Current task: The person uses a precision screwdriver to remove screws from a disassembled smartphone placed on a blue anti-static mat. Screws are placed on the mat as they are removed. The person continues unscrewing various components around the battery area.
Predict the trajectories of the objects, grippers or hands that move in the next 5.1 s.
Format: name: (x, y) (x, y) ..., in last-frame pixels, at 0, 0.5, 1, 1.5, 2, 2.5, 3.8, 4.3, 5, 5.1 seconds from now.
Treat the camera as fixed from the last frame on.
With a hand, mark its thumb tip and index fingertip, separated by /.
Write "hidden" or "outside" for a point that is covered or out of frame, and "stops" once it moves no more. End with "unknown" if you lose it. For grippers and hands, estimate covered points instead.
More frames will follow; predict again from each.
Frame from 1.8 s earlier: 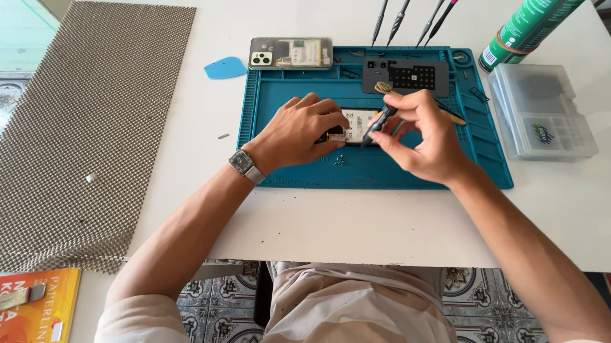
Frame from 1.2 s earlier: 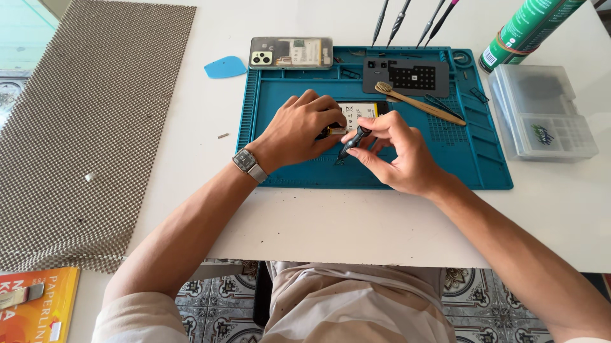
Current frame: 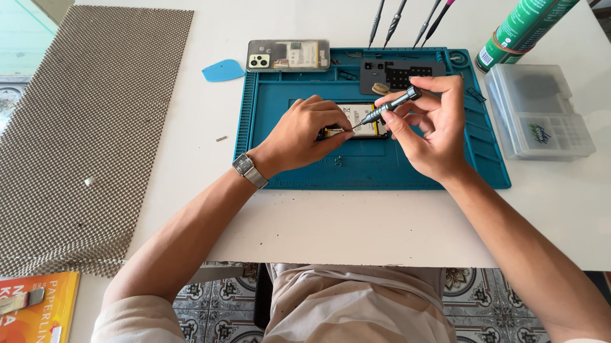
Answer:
dark metal precision screwdriver: (386, 109) (388, 107) (389, 108) (388, 109) (418, 83) (412, 85) (405, 95) stops
left hand: (349, 138)/(346, 133) (349, 135)/(346, 131) (348, 133)/(345, 131) (348, 135)/(345, 133) (345, 143)/(340, 91) (340, 149)/(346, 106) (339, 152)/(344, 111) stops
right hand: (389, 114)/(416, 87) (390, 113)/(419, 86) (391, 113)/(419, 87) (389, 114)/(415, 88) (418, 83)/(449, 68) (412, 84)/(429, 60) (400, 94)/(413, 73) (406, 97)/(416, 73) (402, 103)/(410, 72) (400, 104)/(408, 69)

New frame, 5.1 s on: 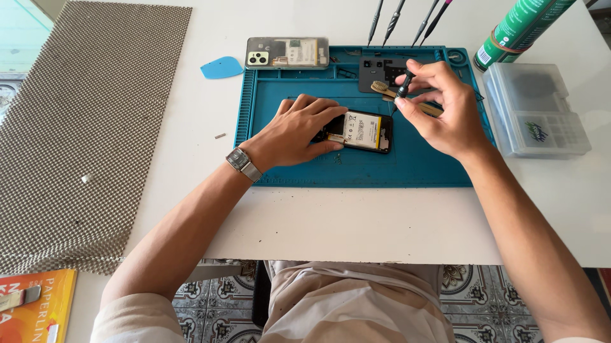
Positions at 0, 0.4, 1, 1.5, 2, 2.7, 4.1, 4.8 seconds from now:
dark metal precision screwdriver: (402, 92) (401, 93) (403, 91) (402, 92) (403, 93) (371, 117) (381, 106) (385, 106)
opened black smartphone with exposed battery: (348, 128) (347, 128) (348, 127) (348, 128) (345, 125) (340, 119) stops
left hand: (339, 150)/(343, 110) (339, 150)/(342, 111) (339, 150)/(342, 110) (339, 150)/(342, 111) (340, 147)/(338, 106) (336, 141)/(332, 104) (349, 146)/(345, 125) (347, 134)/(344, 128)
right hand: (400, 102)/(408, 67) (396, 101)/(406, 69) (400, 102)/(411, 70) (395, 100)/(408, 68) (400, 95)/(413, 69) (370, 122)/(385, 97) (386, 108)/(411, 87) (389, 109)/(415, 89)

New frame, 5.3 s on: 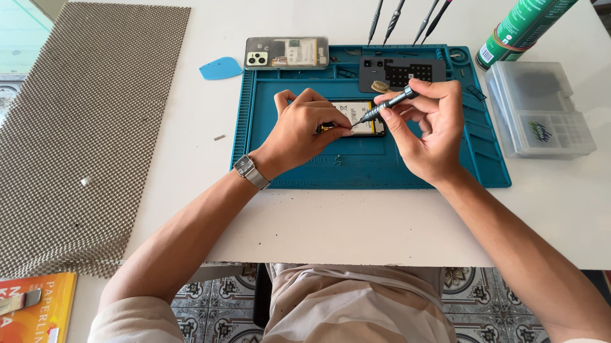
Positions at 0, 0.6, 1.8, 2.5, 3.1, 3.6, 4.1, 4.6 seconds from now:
dark metal precision screwdriver: (384, 107) (378, 111) (410, 86) (401, 91) (397, 93) stops
opened black smartphone with exposed battery: (342, 118) (341, 118) (341, 124) (344, 130) stops
left hand: (346, 135)/(345, 130) (348, 135)/(343, 131) (336, 146)/(344, 110) (337, 153)/(344, 119) stops
right hand: (387, 109)/(413, 91) (381, 114)/(407, 98) (410, 85)/(432, 64) (398, 94)/(414, 70) (395, 95)/(408, 75) (395, 95)/(407, 76) (400, 104)/(404, 71) (397, 109)/(403, 73)

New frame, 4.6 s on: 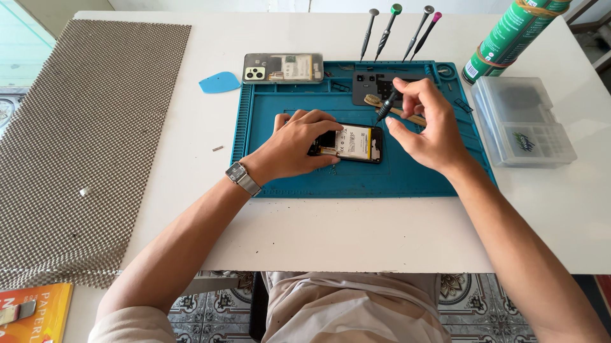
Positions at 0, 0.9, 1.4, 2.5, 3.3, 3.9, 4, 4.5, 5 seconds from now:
dark metal precision screwdriver: (387, 106) (383, 109) (384, 108) (384, 108) (402, 98) (380, 119) (366, 129) (351, 143) (369, 124)
opened black smartphone with exposed battery: (340, 140) (340, 142) (341, 142) (341, 143) (338, 139) (326, 129) stops
left hand: (335, 163)/(339, 131) (337, 165)/(334, 117) (341, 168)/(336, 120) (341, 168)/(339, 124) (339, 163)/(336, 118) (328, 151)/(323, 114) (328, 152)/(323, 113) (327, 153)/(322, 117) (339, 164)/(342, 135)
right hand: (389, 121)/(395, 88) (381, 129)/(388, 94) (382, 124)/(389, 91) (386, 118)/(391, 88) (404, 97)/(420, 76) (380, 119)/(393, 93) (366, 134)/(378, 107) (353, 148)/(360, 122) (372, 128)/(387, 102)

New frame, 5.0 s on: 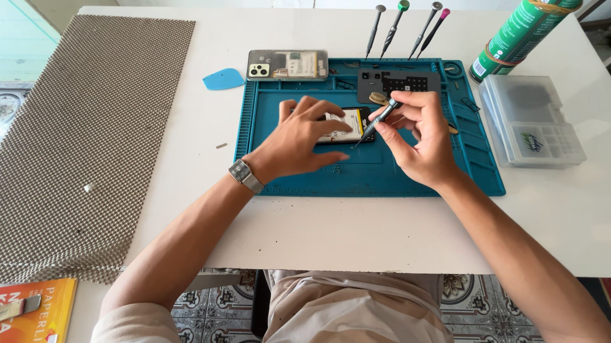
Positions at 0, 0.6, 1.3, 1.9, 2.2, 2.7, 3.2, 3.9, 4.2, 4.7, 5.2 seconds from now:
left hand: (345, 162)/(348, 132) (349, 155)/(346, 151) (349, 156)/(346, 153) (350, 155)/(349, 151) (351, 155)/(349, 152) (350, 152)/(350, 151) stops
right hand: (379, 125)/(395, 99) (382, 125)/(399, 98) (383, 125)/(400, 98) (383, 125)/(400, 98) (384, 124)/(404, 98) (385, 124)/(407, 99) stops

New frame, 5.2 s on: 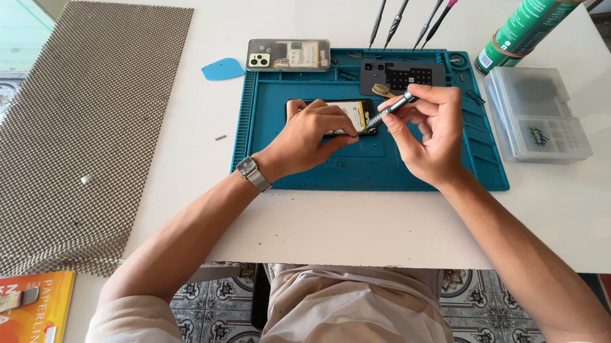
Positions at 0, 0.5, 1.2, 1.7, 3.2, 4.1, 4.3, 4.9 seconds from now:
dark metal precision screwdriver: (387, 112) (388, 111) (386, 112) (391, 106) (397, 97) (390, 95) (388, 97) (394, 95)
left hand: (352, 143)/(350, 142) (352, 143)/(349, 141) (352, 142)/(349, 141) (354, 144)/(352, 127) (340, 141)/(340, 102) (339, 142)/(335, 103) stops
right hand: (388, 116)/(412, 94) (389, 115)/(417, 92) (389, 116)/(412, 95) (391, 111)/(415, 89) (397, 97)/(413, 74) (387, 112)/(399, 74) (383, 112)/(393, 73) (395, 105)/(403, 73)

